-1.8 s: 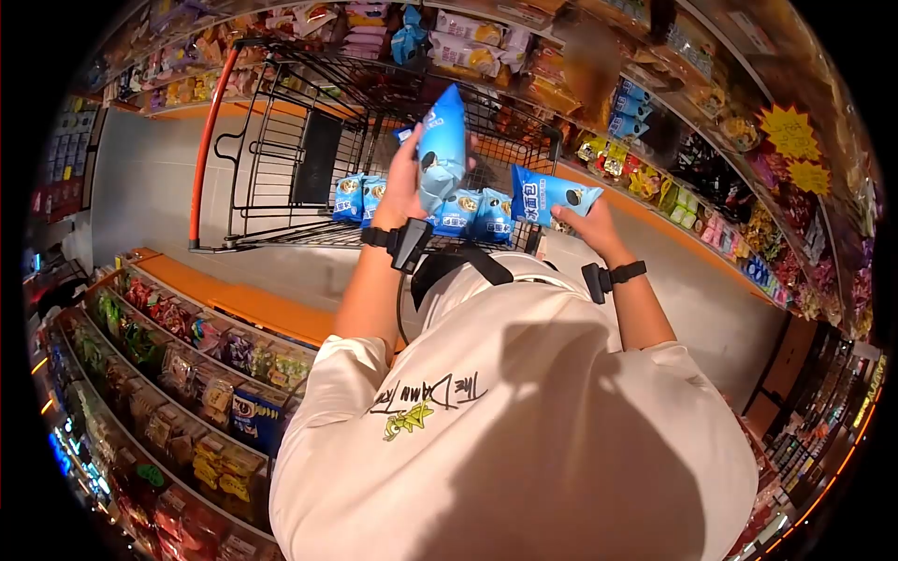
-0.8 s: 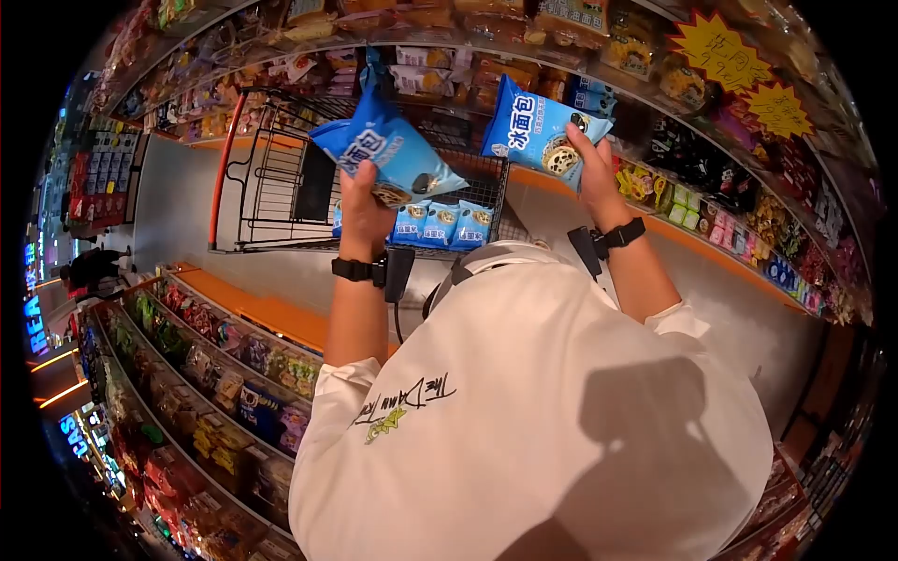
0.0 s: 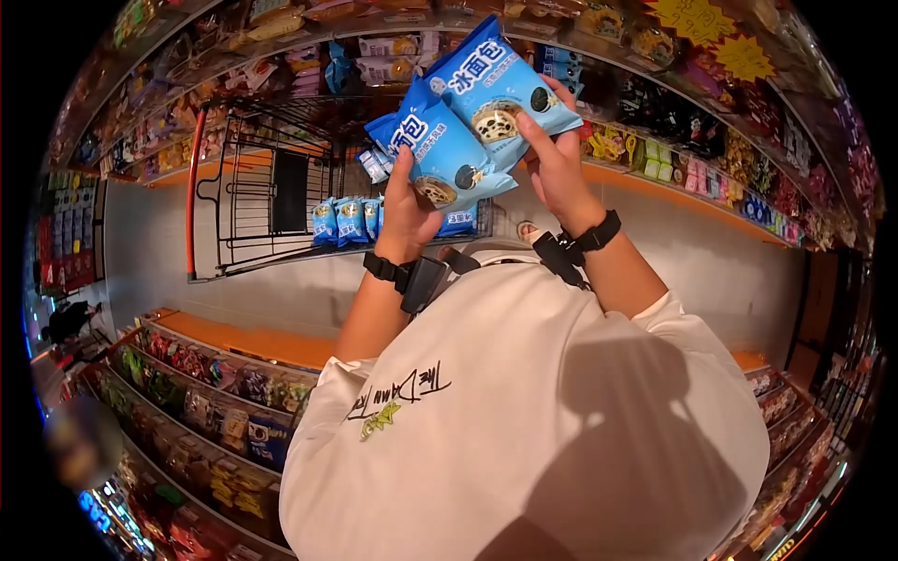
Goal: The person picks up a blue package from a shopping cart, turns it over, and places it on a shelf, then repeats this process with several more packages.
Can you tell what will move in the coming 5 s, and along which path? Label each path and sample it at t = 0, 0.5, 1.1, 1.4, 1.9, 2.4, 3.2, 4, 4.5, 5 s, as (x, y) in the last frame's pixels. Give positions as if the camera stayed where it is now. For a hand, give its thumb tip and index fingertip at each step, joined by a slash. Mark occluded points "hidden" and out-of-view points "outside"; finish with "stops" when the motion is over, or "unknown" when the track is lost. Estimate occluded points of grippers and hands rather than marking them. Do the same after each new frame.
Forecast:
blue bread package: (438, 151) (549, 157) (632, 169) (648, 169) (635, 180) (638, 184) (616, 161) (561, 136) (571, 185) (590, 229)
blue bread package: (498, 93) (596, 125) (663, 158) (666, 156) (644, 172) hidden hidden (586, 129) (583, 160) (591, 199)
left hand: (402, 144)/(434, 127) (545, 157)/(529, 131) (641, 170)/(610, 153) (659, 171)/(623, 148) (654, 179)/(588, 123) (654, 175)/(625, 159) (622, 147)/(595, 143) (544, 129)/(554, 129) (548, 188)/(556, 169) (573, 243)/(568, 219)
right hand: (523, 116)/(537, 82) (626, 164)/(608, 114) (670, 180)/(652, 140) (670, 175)/(655, 134) (657, 171)/(630, 139) (674, 178)/(632, 149) (645, 150)/(615, 147) (583, 116)/(565, 119) (567, 95)/(560, 85) (553, 108)/(551, 92)

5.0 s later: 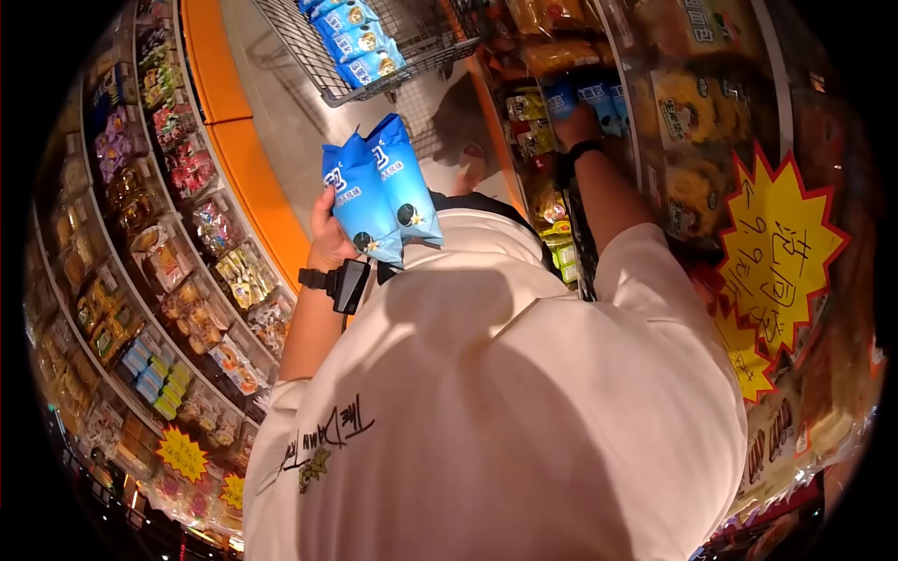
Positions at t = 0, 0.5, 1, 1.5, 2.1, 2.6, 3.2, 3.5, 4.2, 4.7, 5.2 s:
blue bread package: (361, 199) (307, 171) (402, 119) (479, 134) (499, 166) (447, 157) (395, 142) (381, 124) (394, 132) (356, 67) (437, 95)
blue bread package: (404, 182) (355, 150) (452, 126) (525, 144) (554, 161) (570, 111) (561, 100) (563, 98) (567, 110) stops
left hand: (322, 187)/(363, 168) (269, 154)/(307, 143) (385, 90)/(419, 99) (464, 100)/(493, 117) (494, 144)/(511, 151) (433, 136)/(451, 137) (383, 121)/(402, 128) (373, 100)/(394, 110) (384, 111)/(401, 114) (345, 38)/(370, 45) (450, 79)/(458, 92)
right hand: (548, 113)/(570, 108) (574, 114)/(595, 99) (576, 117)/(601, 107) (576, 119)/(575, 111) (557, 158)/(562, 132) (566, 138)/(581, 113) (557, 106)/(571, 87) (555, 116)/(573, 90) (526, 117)/(570, 100) (528, 113)/(552, 92) (426, 175)/(422, 177)

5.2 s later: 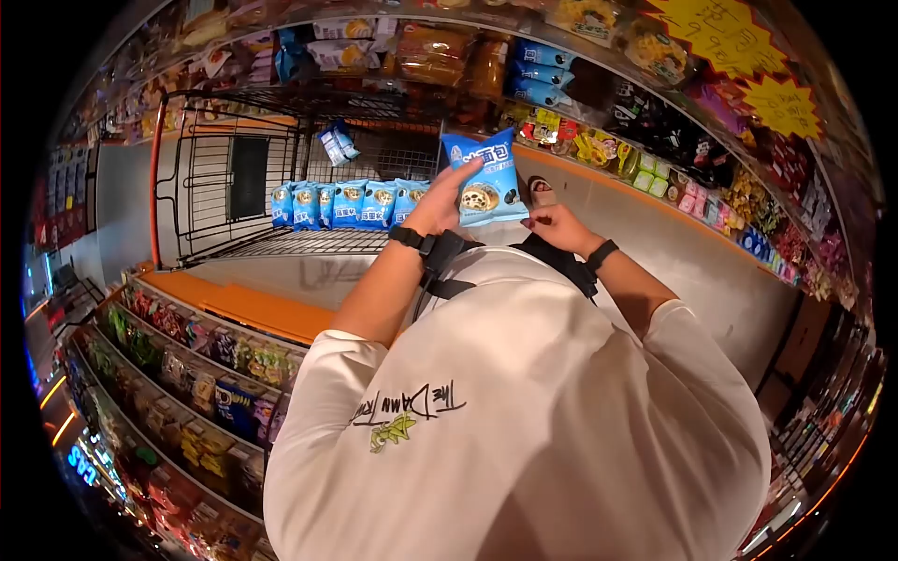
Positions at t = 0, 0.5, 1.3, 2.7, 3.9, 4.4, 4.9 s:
blue bread package: (484, 178) (605, 205) (632, 218) (478, 241) (563, 159) (593, 64) (580, 40)
left hand: (480, 162)/(489, 163) (574, 171)/(588, 181) (601, 206)/(584, 174) (490, 239)/(479, 209) (555, 160)/(552, 148) (558, 147)/(556, 133) (543, 173)/(546, 163)
right hand: (529, 224)/(528, 227) (603, 209)/(585, 201) (629, 228)/(617, 195) (498, 232)/(498, 202) (589, 168)/(589, 145) (604, 74)/(621, 52) (590, 45)/(594, 26)

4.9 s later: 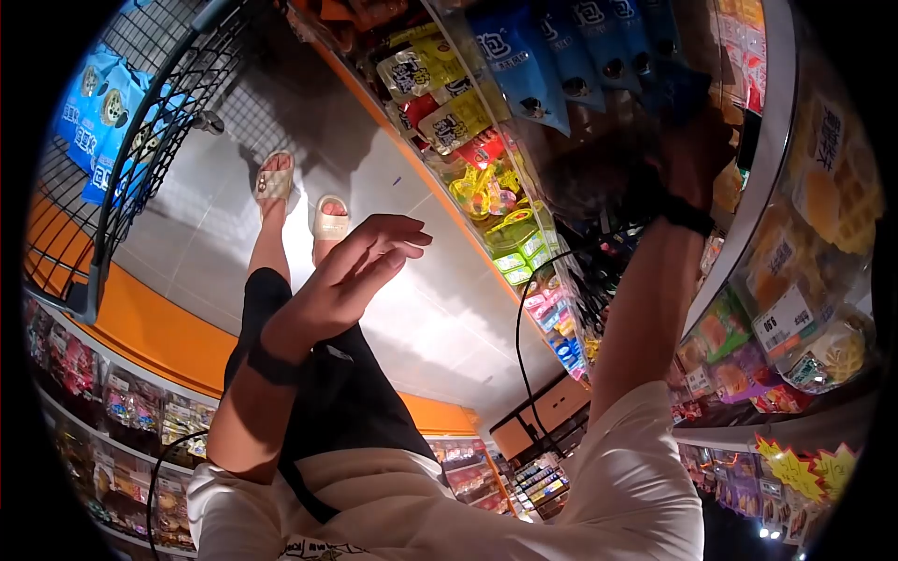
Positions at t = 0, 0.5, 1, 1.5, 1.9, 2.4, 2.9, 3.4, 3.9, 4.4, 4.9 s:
blue bread package: (676, 91) (677, 90) (679, 99) (716, 142) hidden hidden hidden hidden hidden hidden hidden
blue bread package: (123, 157) (123, 157) (123, 157) (123, 157) (123, 157) (123, 157) (105, 170) hidden hidden hidden hidden
left hand: (402, 259)/(422, 234) (371, 272)/(395, 264) (387, 351)/(400, 320) (367, 368)/(371, 353) (129, 364)/(127, 353) unknown
right hand: (665, 104)/(699, 97) (669, 112)/(704, 119) (646, 111)/(670, 104) (505, 236)/(568, 183) (110, 339)/(107, 325) unknown

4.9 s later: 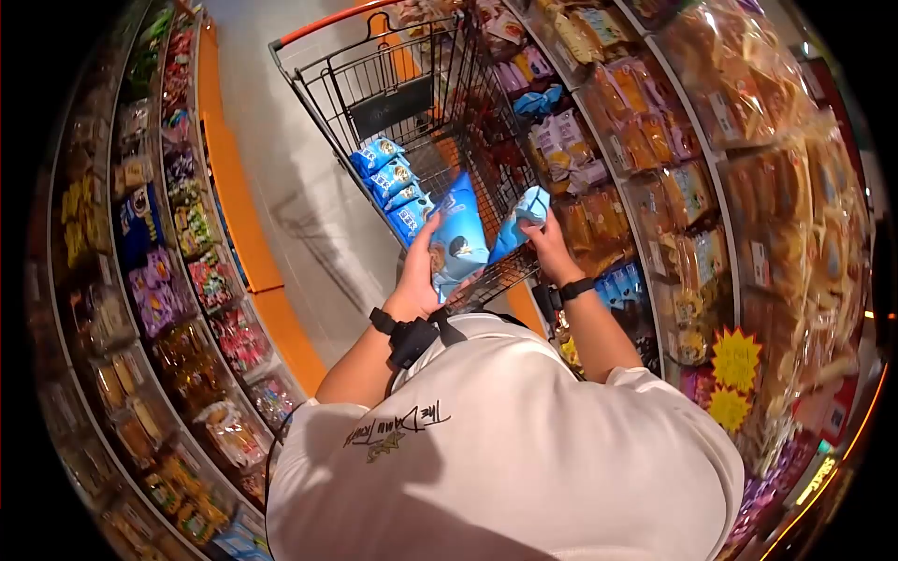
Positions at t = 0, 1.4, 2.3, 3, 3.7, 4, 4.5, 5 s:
blue bread package: (457, 238) (571, 371) (583, 350) (559, 347) (515, 338) (521, 341) (525, 341) (539, 346)
blue bread package: (521, 222) (584, 383) (621, 351) (594, 357) (647, 312) (642, 294) (640, 289) (636, 298)
left hand: (433, 213)/(468, 226) (582, 357)/(582, 356) (586, 333)/(596, 340) (556, 324)/(573, 334) (502, 315)/(523, 319) (510, 314)/(527, 323) (514, 314)/(529, 325) (534, 323)/(542, 333)
right hand: (521, 223)/(525, 200) (586, 382)/(585, 359) (625, 369)/(620, 353) (585, 366)/(586, 352) (639, 318)/(652, 315) (637, 298)/(646, 289) (631, 303)/(635, 293) (625, 307)/(640, 301)

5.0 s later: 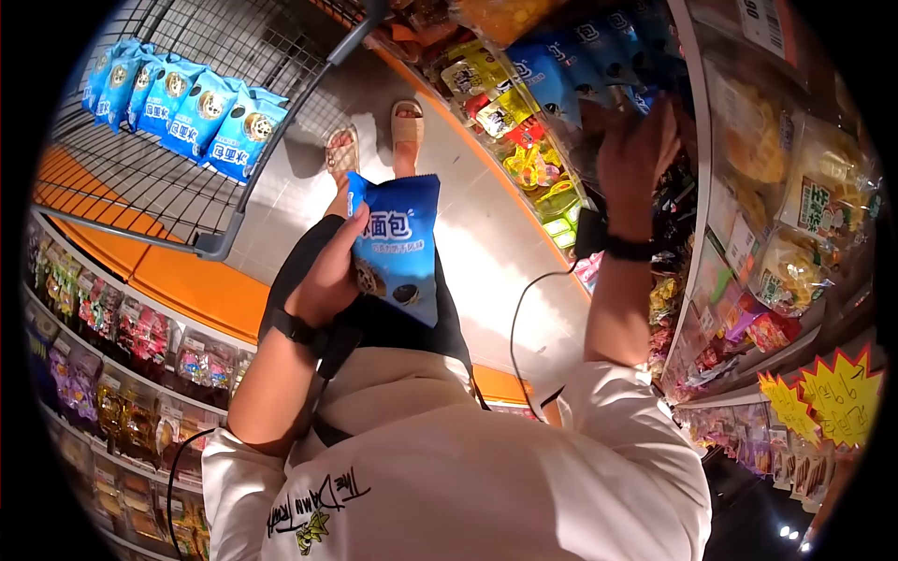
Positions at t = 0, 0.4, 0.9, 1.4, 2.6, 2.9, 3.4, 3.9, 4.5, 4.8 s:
blue bread package: (394, 247) (507, 198) (603, 162) (652, 145) (641, 94) (645, 118) (634, 100) (626, 93) stops
left hand: (359, 203)/(403, 206) (516, 196)/(512, 176) (587, 182)/(583, 127) (403, 210)/(412, 201) (429, 219)/(431, 207) (431, 221)/(438, 211) (424, 223)/(429, 211) (428, 232)/(430, 220) (419, 230)/(422, 218) (430, 234)/(433, 221)
right hand: (618, 110)/(656, 98) (520, 209)/(519, 175) (609, 174)/(626, 146) (647, 161)/(685, 155) (630, 101)/(654, 85) (639, 121)/(669, 110) (621, 91)/(650, 81) (618, 92)/(633, 70) (626, 125)/(637, 106) (615, 104)/(617, 104)

